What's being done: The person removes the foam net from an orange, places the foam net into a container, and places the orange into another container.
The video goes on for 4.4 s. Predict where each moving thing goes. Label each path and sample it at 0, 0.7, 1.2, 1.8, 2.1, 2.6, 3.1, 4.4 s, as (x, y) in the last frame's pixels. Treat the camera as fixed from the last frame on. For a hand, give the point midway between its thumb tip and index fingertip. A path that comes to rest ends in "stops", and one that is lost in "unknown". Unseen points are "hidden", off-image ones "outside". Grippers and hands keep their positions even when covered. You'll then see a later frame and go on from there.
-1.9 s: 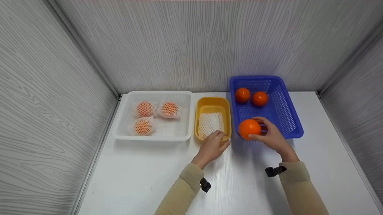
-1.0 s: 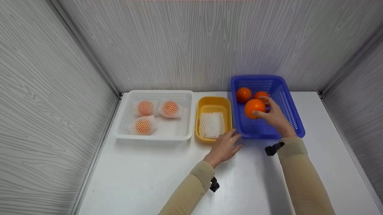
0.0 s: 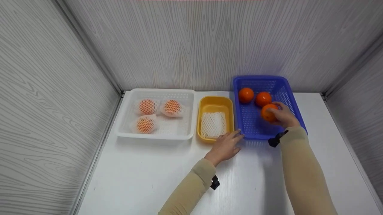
orange: (271, 113) (272, 126) (263, 128) stops
left hand: (240, 139) (239, 139) (239, 139) (219, 130) (205, 127) (183, 122) (168, 117) (149, 112)
right hand: (267, 103) (268, 114) (272, 106) (256, 101) (244, 106) (229, 113) (213, 121) (190, 133)

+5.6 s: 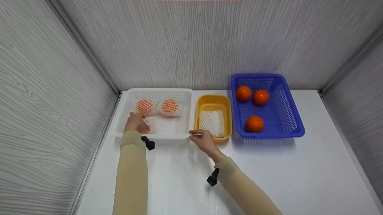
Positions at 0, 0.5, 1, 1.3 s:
orange: (144, 126) (143, 126) (147, 122) (152, 118)
white foam net: (146, 126) (146, 126) (149, 121) (154, 117)
left hand: (145, 120) (142, 121) (147, 113) (152, 110)

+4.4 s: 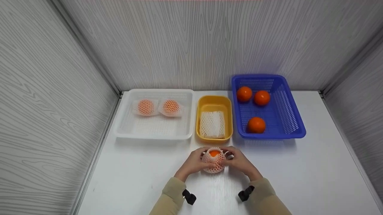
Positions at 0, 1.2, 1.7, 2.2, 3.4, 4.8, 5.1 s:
white foam net: (214, 162) (214, 160) (216, 159) (217, 158) (218, 155) (213, 141) (211, 133)
left hand: (213, 154) (210, 154) (209, 154) (212, 151) (212, 150) (208, 140) (206, 130)

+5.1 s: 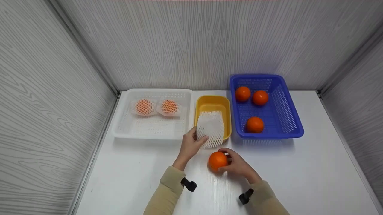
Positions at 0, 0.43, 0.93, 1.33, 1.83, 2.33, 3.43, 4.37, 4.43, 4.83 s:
orange: (218, 162) (218, 161) (218, 161) (218, 161) (218, 161) (218, 161) (238, 139) (262, 109) (263, 107) (268, 99)
white foam net: (210, 133) (214, 120) stops
left hand: (204, 130) (205, 115) (208, 117) (208, 122) (214, 127) (216, 129) (218, 129) (234, 140) (235, 140) (239, 140)
right hand: (216, 156) (216, 157) (216, 156) (215, 157) (215, 156) (216, 156) (236, 134) (260, 103) (261, 101) (267, 92)

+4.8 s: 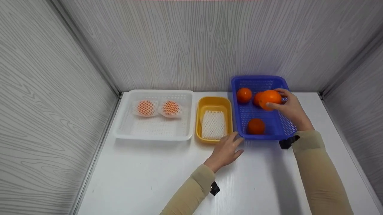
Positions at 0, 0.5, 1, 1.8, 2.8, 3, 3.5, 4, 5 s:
orange: (270, 100) (273, 105) (276, 117) (276, 127) (276, 123) stops
right hand: (268, 94) (270, 96) (271, 107) (269, 112) (247, 110) (242, 113) (229, 120) (212, 128) (192, 135)

